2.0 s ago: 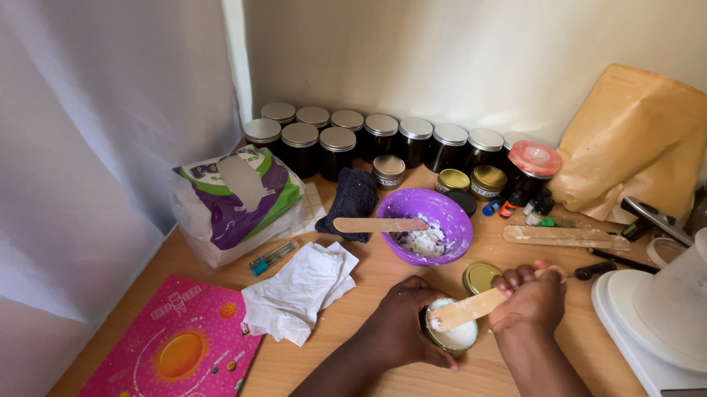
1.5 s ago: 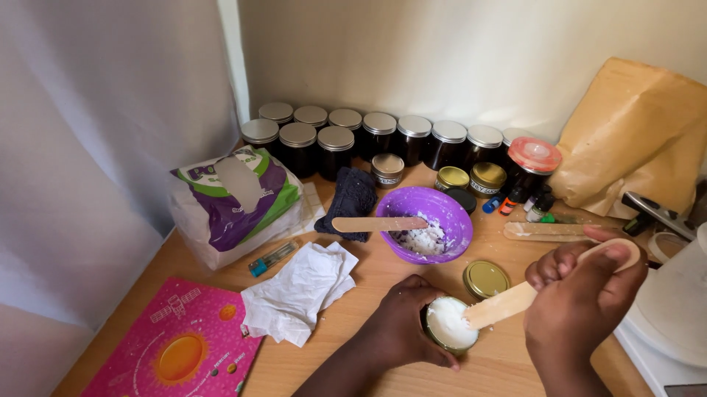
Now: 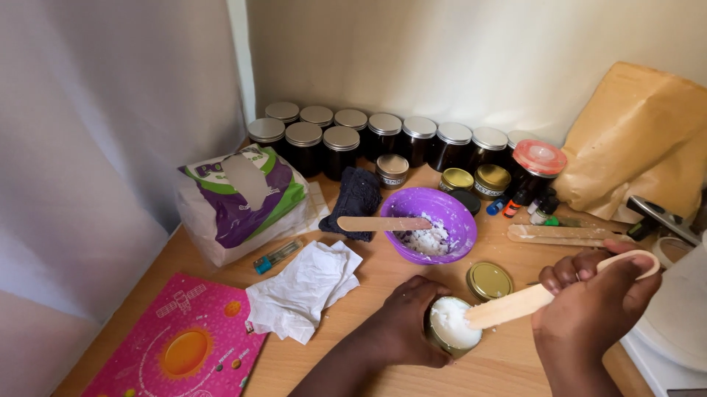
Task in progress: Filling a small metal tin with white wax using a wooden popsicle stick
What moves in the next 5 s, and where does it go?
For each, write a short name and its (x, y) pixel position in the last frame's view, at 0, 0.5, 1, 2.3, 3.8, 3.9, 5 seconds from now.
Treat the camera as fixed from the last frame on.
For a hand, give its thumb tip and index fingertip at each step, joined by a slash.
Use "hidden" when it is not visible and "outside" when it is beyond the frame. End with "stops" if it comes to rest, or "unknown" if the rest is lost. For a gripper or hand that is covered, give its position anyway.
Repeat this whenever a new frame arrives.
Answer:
wooden popsicle stick: (552, 291) (549, 302) (543, 292) (538, 308) (558, 292) (557, 292) (523, 296)
left hand: (447, 365)/(448, 296) (450, 370)/(457, 310) (449, 368)/(456, 298) (472, 376)/(449, 302) (469, 370)/(448, 286) (465, 367)/(455, 300) (465, 370)/(464, 303)
right hand: (653, 257)/(614, 249) (644, 290)/(603, 274) (650, 275)/(591, 273) (610, 296)/(566, 294) (649, 260)/(596, 267) (638, 253)/(592, 264) (580, 265)/(566, 270)

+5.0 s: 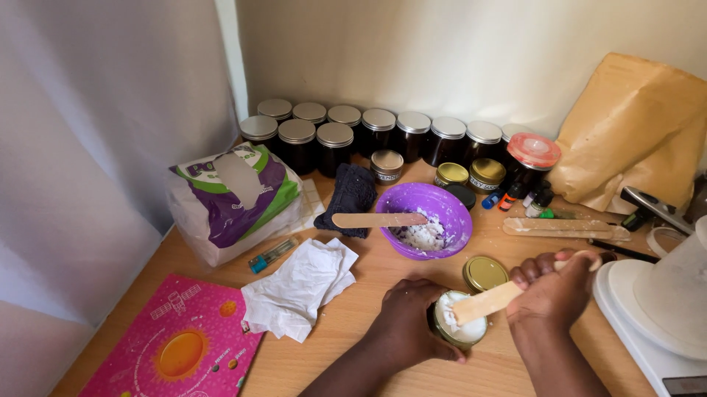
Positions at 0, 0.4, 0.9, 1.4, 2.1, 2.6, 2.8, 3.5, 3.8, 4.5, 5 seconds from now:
wooden popsicle stick: (519, 289) (554, 285) (546, 281) (521, 287) (534, 281) (531, 281) (549, 287) (524, 282) (505, 284) (555, 291) (544, 281)
left hand: (462, 364)/(461, 298) (461, 363)/(455, 299) (461, 364)/(463, 296) (462, 364)/(462, 296) (457, 369)/(463, 302) (458, 368)/(438, 254) (465, 363)/(446, 296) (458, 366)/(457, 287) (452, 363)/(448, 279) (462, 364)/(451, 301) (461, 365)/(461, 301)
right hand: (575, 257)/(562, 262) (655, 255)/(603, 259) (640, 251)/(593, 257) (582, 258)/(569, 266) (627, 249)/(579, 256) (621, 245)/(577, 258) (650, 257)/(596, 266) (603, 246)/(564, 257) (571, 237)/(546, 257) (649, 263)/(596, 269) (624, 247)/(581, 258)

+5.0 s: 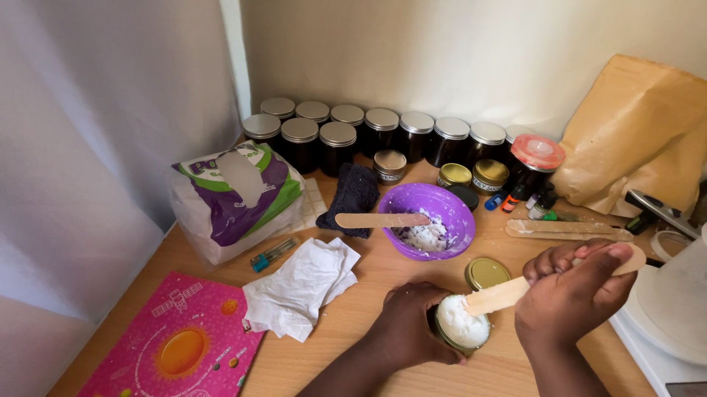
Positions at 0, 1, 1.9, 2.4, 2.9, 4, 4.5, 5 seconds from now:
wooden popsicle stick: (547, 282) (536, 280) (536, 280) (517, 272) (527, 277) (541, 280) (517, 274) (512, 279)
left hand: (462, 366)/(463, 302) (441, 359)/(466, 292) (451, 363)/(459, 305) (454, 364)/(461, 315) (463, 370)/(443, 280) (459, 363)/(457, 310) (454, 375)/(458, 325) (437, 350)/(445, 271)
right hand: (627, 249)/(584, 260) (614, 242)/(573, 260) (630, 249)/(575, 260) (598, 233)/(555, 250) (611, 242)/(565, 258) (617, 246)/(574, 265) (587, 226)/(550, 251) (579, 233)/(547, 255)

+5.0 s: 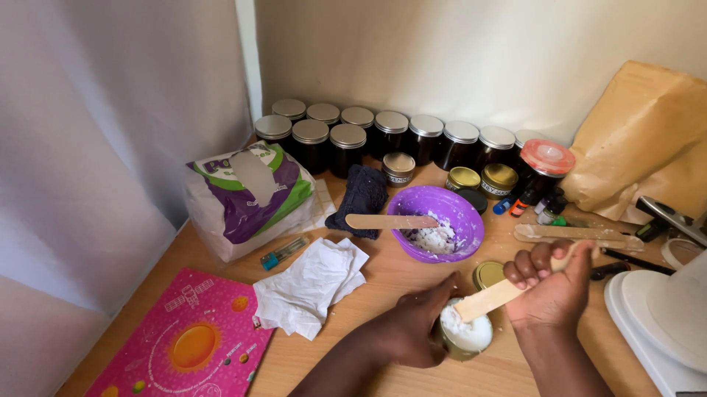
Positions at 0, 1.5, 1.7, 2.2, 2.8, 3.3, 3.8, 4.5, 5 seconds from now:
small metal tin of white wax: (465, 329) (467, 332) (467, 333) (468, 314) (448, 204) (448, 208) (447, 216) (449, 218) hidden
wooden popsicle stick: (521, 282) (542, 282) (530, 281) (546, 273) (530, 243) (514, 247) (536, 250) (523, 255) (541, 245)
left hand: (445, 351)/(454, 273) (469, 374)/(473, 322) (467, 375)/(469, 324) (478, 356)/(468, 294) (428, 222)/(454, 178) (424, 220)/(456, 179) (428, 216)/(462, 188) (431, 209)/(467, 190) (456, 209)/(483, 200)
right hand: (590, 238)/(557, 260) (604, 242)/(577, 266) (585, 238)/(563, 260) (600, 241)/(581, 244) (552, 244)/(538, 241) (532, 249)/(514, 248) (550, 250)/(538, 253) (524, 254)/(524, 258) (564, 232)/(544, 237)

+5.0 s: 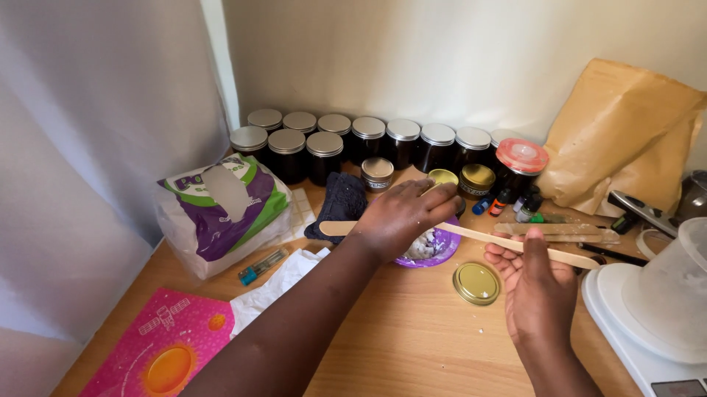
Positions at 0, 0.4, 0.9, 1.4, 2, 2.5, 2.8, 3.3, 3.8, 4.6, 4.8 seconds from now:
small metal tin of white wax: hidden hidden hidden (429, 234) (428, 323) stops
wooden popsicle stick: (514, 245) (532, 254) (509, 255) (514, 261) (491, 257) (476, 250) (470, 251) (466, 255) (478, 255) (491, 243) (484, 241)
wax-stained wooden popsicle stick: (342, 228) (342, 228) (342, 228) (342, 228) (342, 228) (372, 228) (376, 237) (376, 243) (378, 242) (362, 240) (354, 242)
left hand: (431, 213)/(456, 203) (427, 210)/(447, 195) (424, 220)/(459, 209) (434, 260)/(411, 210) (411, 262)/(387, 282) (340, 232)/(362, 252) (354, 241)/(356, 255) (369, 236)/(377, 257) (367, 239)/(376, 242) (351, 227)/(362, 238) (350, 239)/(361, 238)
right hand: (535, 232)/(516, 237) (554, 244)/(536, 253) (507, 244)/(497, 245) (514, 249)/(504, 253) (504, 254)/(495, 256) (480, 255)/(475, 251) (484, 250)/(473, 246) (478, 253)/(467, 251) (491, 247)/(478, 254) (504, 248)/(502, 236) (494, 247)/(486, 234)

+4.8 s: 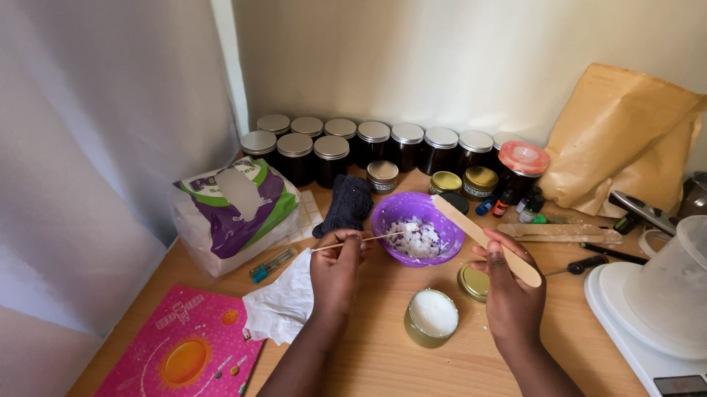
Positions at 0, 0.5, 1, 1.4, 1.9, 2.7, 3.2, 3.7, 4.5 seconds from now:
wooden popsicle stick: (485, 239) (460, 262) (464, 255) (475, 249) (495, 243) (494, 251) (474, 247) (451, 258) (439, 271)
wax-stained wooden popsicle stick: (359, 240) (365, 233) (361, 234) (364, 235) (383, 240) (390, 244) (372, 238) (363, 230) (361, 235)
left hand: (355, 237)/(366, 237) (354, 238)/(357, 223) (344, 240)/(350, 228) (347, 239)/(353, 228) (374, 238)/(382, 229) (383, 245)/(393, 236) (359, 236)/(366, 229) (346, 232)/(344, 223) (347, 238)/(338, 237)
right hand: (494, 245)/(487, 233) (474, 265)/(458, 269) (479, 259)/(463, 262) (484, 251)/(472, 247) (519, 248)/(516, 245) (521, 240)/(505, 248) (474, 260)/(475, 238) (450, 277)/(434, 258) (449, 291)/(427, 279)

